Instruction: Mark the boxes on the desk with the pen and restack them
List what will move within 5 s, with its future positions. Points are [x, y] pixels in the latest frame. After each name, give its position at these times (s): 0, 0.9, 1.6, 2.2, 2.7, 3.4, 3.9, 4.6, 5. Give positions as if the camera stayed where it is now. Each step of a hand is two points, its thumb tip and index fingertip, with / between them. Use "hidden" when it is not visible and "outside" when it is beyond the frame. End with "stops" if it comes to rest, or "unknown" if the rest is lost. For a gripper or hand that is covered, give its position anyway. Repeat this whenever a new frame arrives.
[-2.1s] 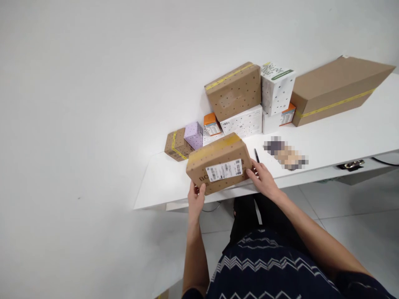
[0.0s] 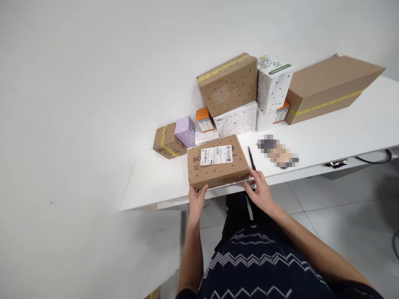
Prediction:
black pen: [251, 159] [250, 155] [256, 164] [263, 166] [269, 168] [265, 162] [239, 151] stops
left hand: [207, 184]/[196, 175] [207, 186]/[190, 174] [206, 185]/[194, 176] [196, 185]/[184, 176] [199, 184]/[191, 175] [229, 178]/[230, 172] [230, 176]/[230, 168] stops
right hand: [246, 181]/[246, 167] [250, 162]/[246, 154] [257, 167]/[254, 164] [257, 167]/[253, 161] [263, 165]/[259, 159] [258, 156]/[245, 148] [225, 153]/[227, 158] [224, 156]/[230, 161] [225, 156]/[230, 161]

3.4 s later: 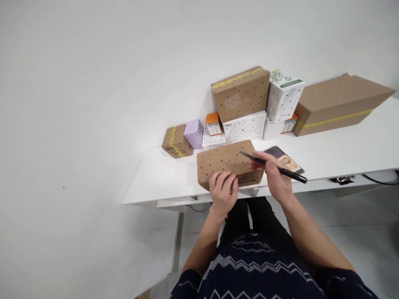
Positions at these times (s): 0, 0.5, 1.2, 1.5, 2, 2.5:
black pen: [274, 167] [247, 156] [246, 156] [246, 156] [282, 162] [262, 180]
right hand: [267, 162]/[254, 153] [234, 157]/[235, 161] [233, 159]/[237, 165] [233, 159]/[238, 165] [273, 155]/[270, 150] [264, 165]/[258, 155]

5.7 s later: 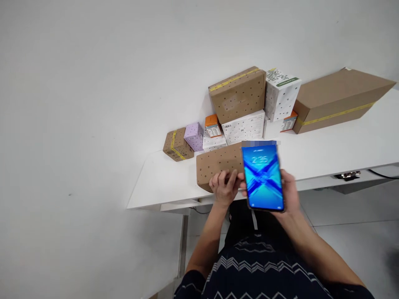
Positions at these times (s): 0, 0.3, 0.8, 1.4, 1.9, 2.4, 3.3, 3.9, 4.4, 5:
flat brown cardboard box with shipping label: [228, 165] [206, 169] [142, 185] [137, 161] [142, 161] stops
small brown cardboard box with yellow tape: [178, 145] [178, 145] [178, 145] [178, 145] [178, 143] [169, 176] [231, 172] [230, 172] [229, 171] [226, 162]
smartphone with picture case: [262, 177] [296, 150] [286, 157] stops
left hand: [236, 180]/[234, 172] [215, 178]/[211, 173] [151, 183]/[145, 177] [147, 157]/[135, 151] [183, 143]/[173, 140] [176, 181]/[161, 176] unknown
right hand: [277, 168]/[248, 167] [296, 160]/[298, 151] [279, 160]/[285, 152] [269, 161]/[271, 155] [269, 163]/[266, 164] [271, 163]/[267, 163] [250, 174]/[248, 164] [249, 175]/[246, 163] [249, 174]/[248, 162] [249, 180]/[245, 171]

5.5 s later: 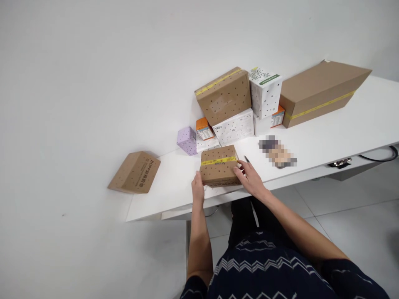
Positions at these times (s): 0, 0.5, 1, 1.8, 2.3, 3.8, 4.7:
small brown cardboard box with yellow tape: [220, 166] [220, 165] [221, 165] [224, 167] [225, 166] [229, 171] [229, 170]
black pen: [247, 160] [247, 160] [247, 160] [250, 165] [252, 160] [227, 148] [228, 148]
left hand: [196, 172]/[203, 169] [211, 188]/[209, 184] [200, 176]/[206, 174] [205, 191]/[204, 183] [221, 169]/[222, 164] [229, 170]/[228, 162] [229, 170]/[228, 162]
right hand: [236, 168]/[237, 161] [244, 179]/[239, 168] [243, 169]/[239, 165] [254, 175]/[251, 167] [257, 170]/[252, 164] [224, 153]/[223, 155] [224, 151]/[223, 154]

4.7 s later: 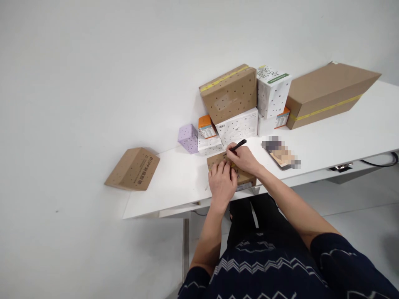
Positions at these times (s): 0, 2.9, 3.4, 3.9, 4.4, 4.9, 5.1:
small brown cardboard box with yellow tape: [231, 170] hidden [239, 165] [213, 174] [187, 182] [151, 169] [147, 167]
black pen: [236, 148] hidden hidden hidden [251, 166] stops
smartphone with picture case: [281, 153] [227, 184] [228, 184] [246, 177] [286, 158] [282, 156] [282, 156]
right hand: [228, 151]/[227, 154] [234, 172]/[214, 175] [235, 173]/[216, 175] [254, 166]/[234, 166] [280, 162]/[285, 153] [272, 160]/[280, 153] [272, 160]/[279, 153]

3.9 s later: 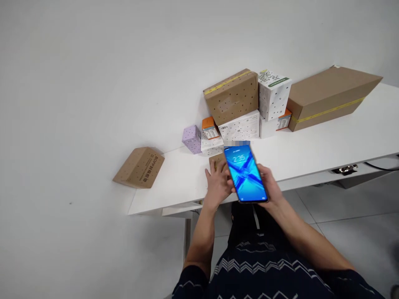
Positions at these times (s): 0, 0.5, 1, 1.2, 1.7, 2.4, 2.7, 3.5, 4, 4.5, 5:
small brown cardboard box with yellow tape: [215, 172] [189, 180] [156, 167] [153, 165] [157, 162] stops
small purple patterned box: [192, 139] [192, 139] [192, 139] [192, 139] [193, 137] [197, 172] [225, 169] [230, 169] [225, 170] stops
smartphone with picture case: [246, 174] [287, 159] [284, 157] [283, 157] [286, 160] stops
right hand: [253, 164]/[234, 164] [281, 163]/[286, 154] [273, 160]/[281, 154] [273, 160]/[280, 154] [265, 162]/[262, 161] [265, 162]/[260, 161] [267, 161]/[262, 160] [265, 163]/[262, 162] [264, 163]/[261, 162] [263, 164]/[260, 163] [252, 176]/[248, 170]

